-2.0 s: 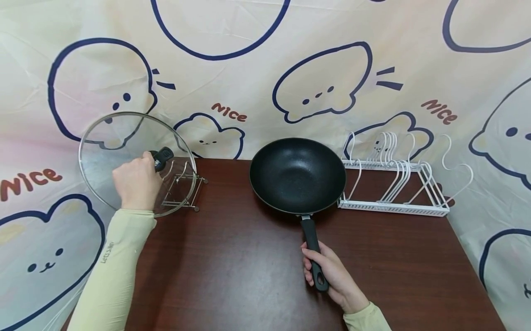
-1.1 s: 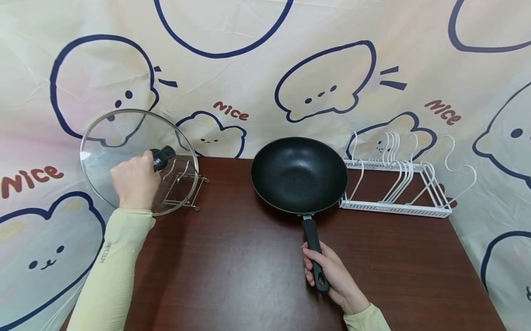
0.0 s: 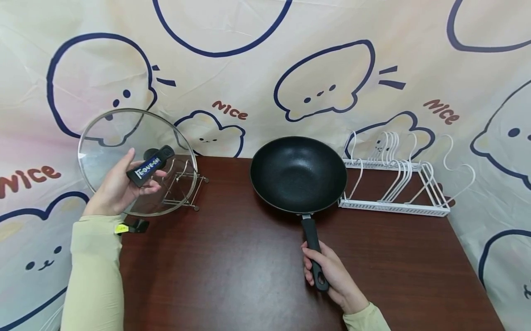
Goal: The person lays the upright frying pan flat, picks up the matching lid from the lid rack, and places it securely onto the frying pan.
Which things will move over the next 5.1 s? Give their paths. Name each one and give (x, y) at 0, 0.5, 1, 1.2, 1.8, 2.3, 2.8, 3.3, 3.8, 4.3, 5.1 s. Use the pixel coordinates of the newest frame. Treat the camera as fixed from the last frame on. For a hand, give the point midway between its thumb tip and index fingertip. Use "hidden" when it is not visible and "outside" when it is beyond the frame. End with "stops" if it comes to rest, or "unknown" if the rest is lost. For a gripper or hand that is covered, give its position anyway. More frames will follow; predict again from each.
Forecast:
glass pan lid with black handle: (138, 163) (138, 162) (141, 162) (142, 162) (142, 163) (141, 163) (142, 151) (132, 142) (124, 137) (123, 132) (156, 138)
left hand: (141, 156) (145, 156) (152, 156) (146, 154) (158, 157) (161, 159) (167, 156) (163, 151) (159, 150) (160, 149) (184, 152)

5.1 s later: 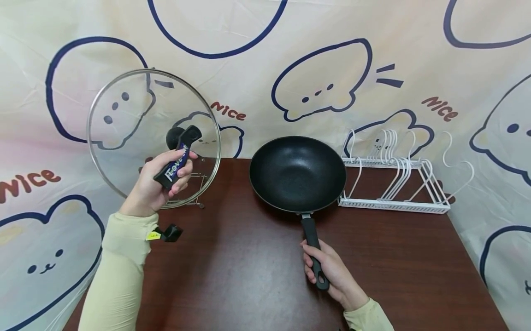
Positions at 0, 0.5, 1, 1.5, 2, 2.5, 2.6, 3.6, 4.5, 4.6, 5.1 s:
glass pan lid with black handle: (154, 140) (167, 143) (181, 147) (196, 153) (206, 157) (216, 158) (217, 159) (226, 164) (230, 168) (231, 168) (237, 169)
left hand: (182, 153) (190, 154) (202, 156) (212, 156) (221, 155) (228, 153) (229, 153) (236, 151) (240, 154) (241, 155) (245, 157)

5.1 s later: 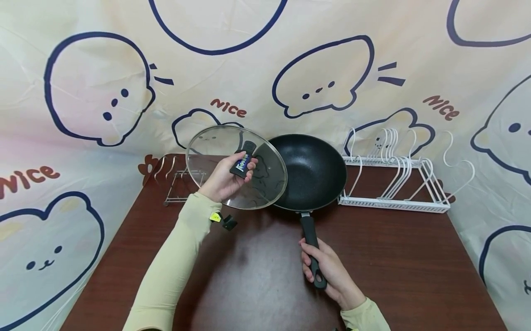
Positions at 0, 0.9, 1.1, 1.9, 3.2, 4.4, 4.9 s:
glass pan lid with black handle: (236, 167) (242, 169) (243, 170) (247, 170) (253, 171) (258, 172) (261, 172)
left hand: (245, 155) (249, 156) (249, 156) (252, 157) (256, 158) (262, 159) (264, 158)

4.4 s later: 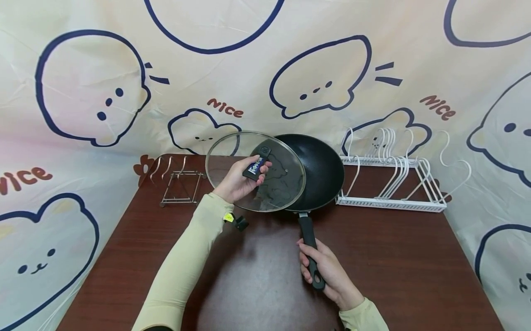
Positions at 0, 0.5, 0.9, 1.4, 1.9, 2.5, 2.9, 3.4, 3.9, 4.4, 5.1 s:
glass pan lid with black handle: (256, 172) (258, 172) (261, 171) (263, 171) (265, 172) (267, 172) (268, 172) (272, 173) (275, 173) (278, 174) (282, 174)
left hand: (259, 159) (261, 159) (264, 159) (266, 159) (267, 158) (268, 158) (269, 159) (272, 160) (275, 161) (278, 161) (282, 161)

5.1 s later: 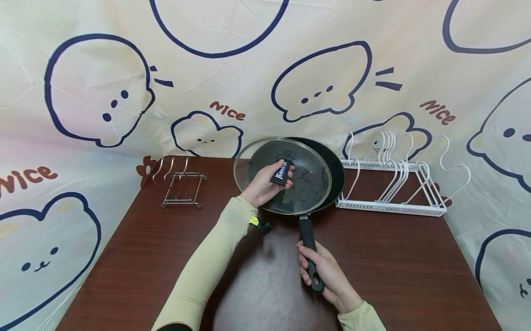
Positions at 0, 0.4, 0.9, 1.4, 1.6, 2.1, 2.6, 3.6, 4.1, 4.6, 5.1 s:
glass pan lid with black handle: (283, 177) (286, 176) (288, 177) (290, 176) (290, 177) (291, 176) (292, 176) stops

